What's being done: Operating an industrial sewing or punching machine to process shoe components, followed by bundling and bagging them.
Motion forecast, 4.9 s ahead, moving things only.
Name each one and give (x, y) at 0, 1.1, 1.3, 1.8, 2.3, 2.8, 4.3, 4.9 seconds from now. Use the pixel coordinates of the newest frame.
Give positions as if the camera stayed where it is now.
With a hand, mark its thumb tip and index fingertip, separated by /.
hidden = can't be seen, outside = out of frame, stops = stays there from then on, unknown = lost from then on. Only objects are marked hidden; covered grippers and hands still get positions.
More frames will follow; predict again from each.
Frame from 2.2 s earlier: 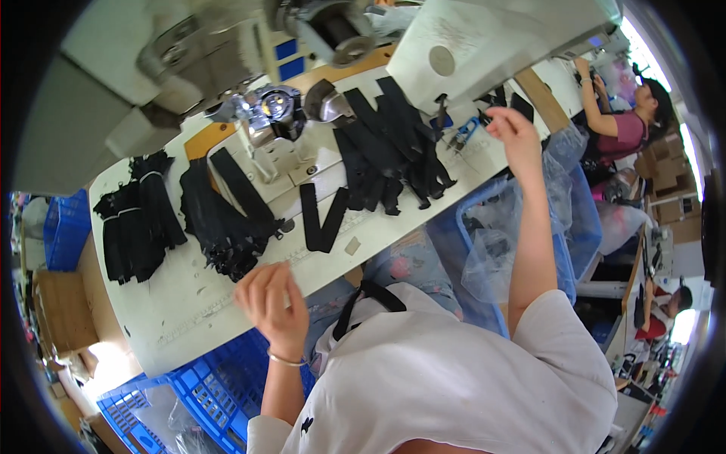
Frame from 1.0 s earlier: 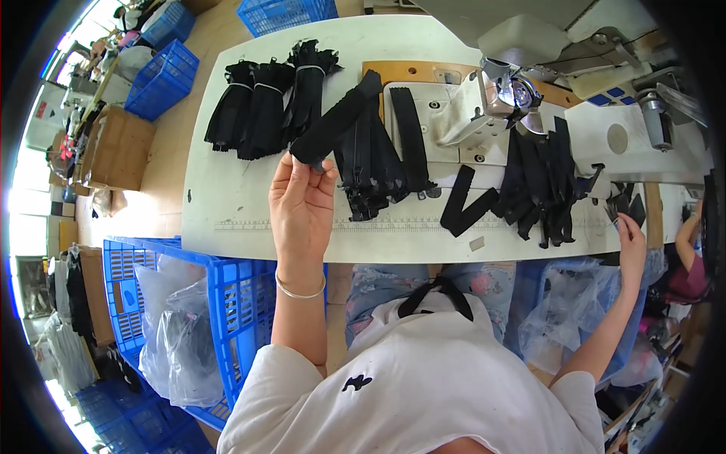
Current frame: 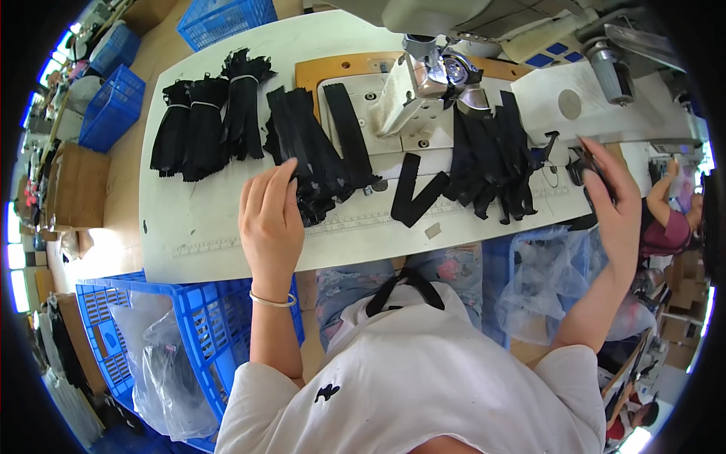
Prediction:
blue-handled thread snips: (590, 165) (494, 107) (492, 103) (467, 169) (433, 217) (659, 144) (684, 198) (672, 145)
gold bobbin: hidden hidden hidden (425, 166) (380, 236) (502, 203) hidden hidden
silver bobbin with black thread: hidden hidden hidden hidden (588, 61) (571, 45) (565, 116) (525, 177)
left hand: (288, 187)/(292, 166) (341, 246)/(355, 236) (342, 246)/(351, 235) (383, 231)/(397, 209) (370, 241)/(375, 224) (467, 208)/(481, 180) (627, 156)/(632, 127) (575, 215)/(586, 193)
right hand: (589, 171)/(586, 143) (487, 86)/(462, 65) (488, 87)/(464, 69) (449, 176)/(442, 159) (441, 223)/(435, 200) (643, 108)/(678, 89) (676, 163)/(668, 122) (639, 108)/(656, 108)

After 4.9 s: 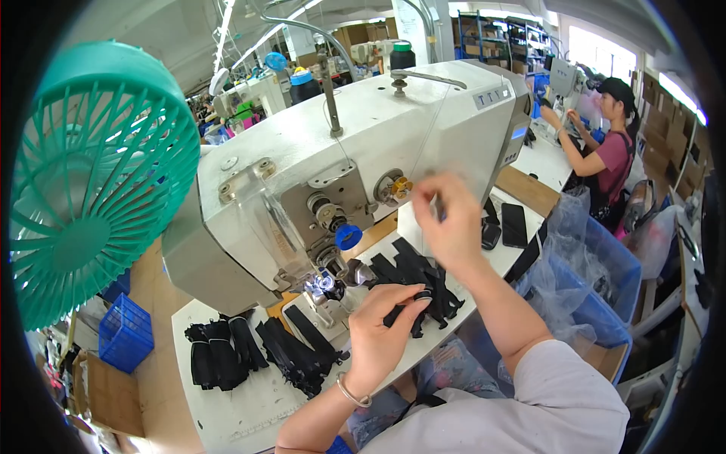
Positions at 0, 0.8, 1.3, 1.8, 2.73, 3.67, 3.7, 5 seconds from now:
blue-handled thread snips: (439, 207) (448, 165) (419, 239) (432, 204) hidden (427, 312) (432, 310) (414, 332)
silver bobbin with black thread: (422, 295) (385, 274) (385, 261) (402, 246) (437, 295) (427, 327) (432, 324) (381, 368)
left hand: (426, 306)/(422, 290) (365, 286)/(368, 263) (355, 279)/(362, 257) (369, 274)/(367, 250) (426, 298)/(419, 273) (385, 356)/(381, 355) (382, 362)/(377, 360) (369, 369)/(371, 359)
right hand: (411, 213)/(413, 202) (437, 176)/(430, 152) (420, 226)/(412, 213) (410, 202)/(422, 192) (521, 92)/(503, 95) (408, 333)/(410, 330) (412, 330)/(414, 329) (387, 352)/(394, 351)

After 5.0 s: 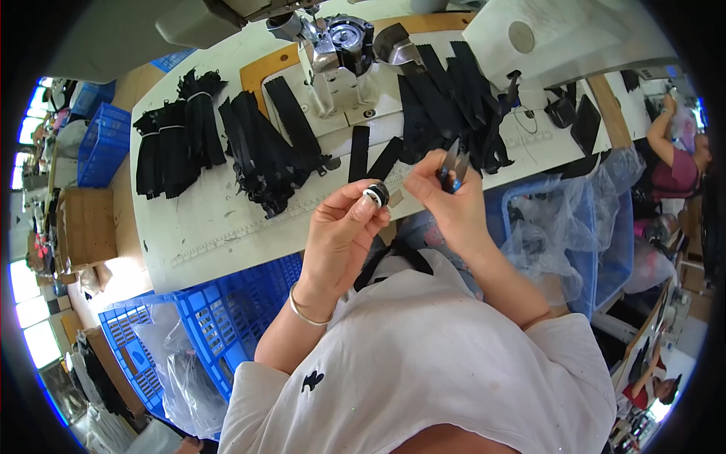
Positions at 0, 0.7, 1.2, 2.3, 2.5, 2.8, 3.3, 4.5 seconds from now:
blue-handled thread snips: (454, 170) (438, 173) (388, 72) (379, 47) (364, 44) (373, 65) (373, 77) (420, 104)
silver bobbin with black thread: (375, 195) (371, 172) (349, 39) hidden hidden hidden hidden hidden
left hand: (367, 200)/(375, 184) (367, 177)/(355, 143) (376, 104)/(387, 99) (306, 210)/(310, 206) (307, 112)/(300, 95) (315, 71)/(318, 47) (323, 75)/(328, 49) (243, 98)/(242, 95)
right hand: (403, 184)/(412, 185) (386, 181)/(388, 162) (388, 41)/(369, 34) (351, 47)/(356, 27) (349, 54)/(348, 31) (361, 75)/(359, 45) (364, 78)/(358, 47) (398, 110)/(394, 77)

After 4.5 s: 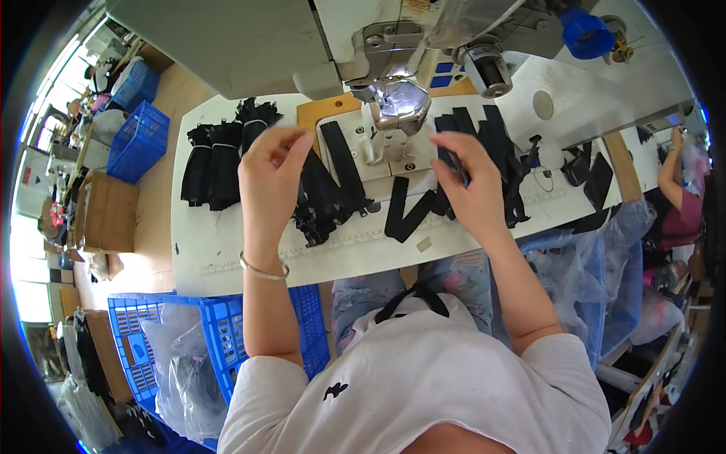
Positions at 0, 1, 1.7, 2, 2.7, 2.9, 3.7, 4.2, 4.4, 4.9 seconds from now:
blue-handled thread snips: (456, 166) (392, 237) (424, 202) (437, 201) (447, 180) (444, 178) (444, 138) (556, 205) (554, 190) (551, 192)
black zipper with backing strip: (344, 166) (360, 170) (363, 181) (366, 164) (387, 154) (383, 152) (380, 121) (368, 112) (359, 104) (299, 174)
left hand: (310, 138)/(308, 134) (372, 202)/(374, 199) (366, 198)/(372, 204) (370, 170)/(376, 182) (383, 127)/(374, 150) (380, 126)/(375, 149) (367, 104)/(372, 127) (356, 87)/(364, 89) (344, 84)/(350, 94) (296, 176)/(288, 189)
right hand: (437, 168)/(437, 140) (399, 226)/(396, 214) (395, 214)/(401, 219) (402, 214)/(407, 218) (403, 188)/(408, 196) (401, 185)/(405, 193) (405, 141)/(407, 147) (538, 196)/(540, 194) (555, 199)/(562, 184) (480, 194)/(490, 182)

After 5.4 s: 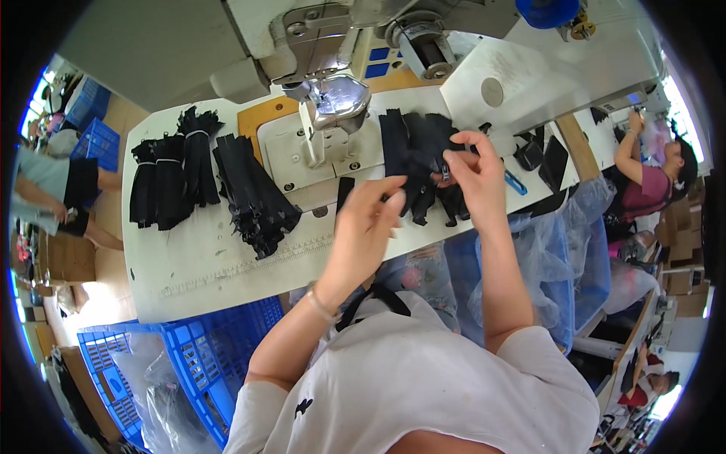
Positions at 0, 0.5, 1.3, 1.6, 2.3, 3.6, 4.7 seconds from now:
black fabric strip: (344, 196) (344, 196) (344, 196) (344, 196) (318, 213) hidden hidden
black zipper: (433, 150) (467, 132) hidden hidden hidden hidden hidden
black zipper: hidden hidden (430, 189) (392, 199) (371, 218) (325, 204) (320, 151)
left hand: (390, 194)/(392, 183) (446, 174)/(444, 159) (428, 193)/(421, 195) (394, 213)/(387, 217) (329, 218)/(337, 227) (343, 218)/(346, 231) (315, 119)/(319, 140)
right hand: (449, 154)/(449, 150) (478, 157)/(471, 151) (445, 216)/(435, 209) (410, 241)/(401, 239) (391, 249)/(391, 241) (356, 231)/(358, 241) (338, 186)/(342, 195)

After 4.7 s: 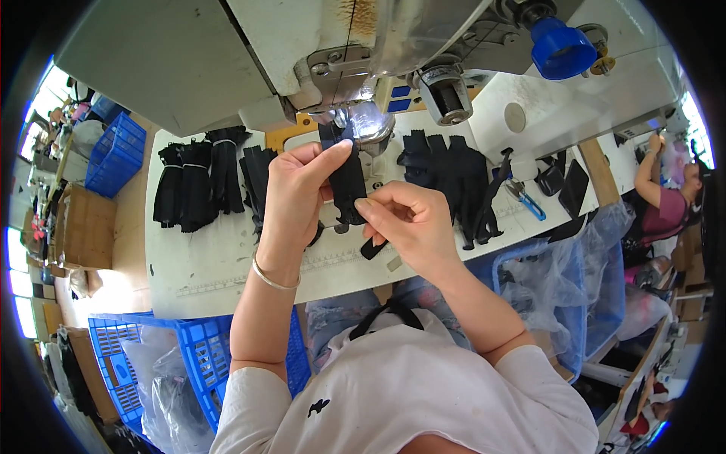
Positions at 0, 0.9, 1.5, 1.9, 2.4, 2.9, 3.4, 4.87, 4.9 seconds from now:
black fabric strip: (373, 246) (373, 246) (373, 246) (373, 246) (373, 246) (373, 246) (391, 230) hidden hidden
black zipper: (345, 173) (346, 142) (307, 117) (262, 185) hidden hidden hidden hidden hidden
black zipper: hidden hidden (494, 187) (489, 202) (472, 157) (474, 174) (474, 174) hidden hidden
black zipper: hidden hidden hidden hidden hidden (458, 221) (425, 226) (343, 223) (342, 221)
left hand: (342, 141)/(345, 162) (335, 142)/(335, 150) (306, 110)/(301, 117) (251, 194)/(250, 202) (457, 223)/(458, 191) (442, 215)/(446, 206) (381, 238)/(372, 236) (360, 248)/(362, 254) (359, 247)/(361, 254)
right hand: (361, 207)/(364, 216) (359, 151)/(364, 163) (467, 226)/(467, 223) (479, 217)/(492, 197) (474, 192)/(476, 170) (469, 220)/(468, 210) (435, 266)/(436, 246) (374, 262)/(374, 269) (373, 262)/(373, 268)

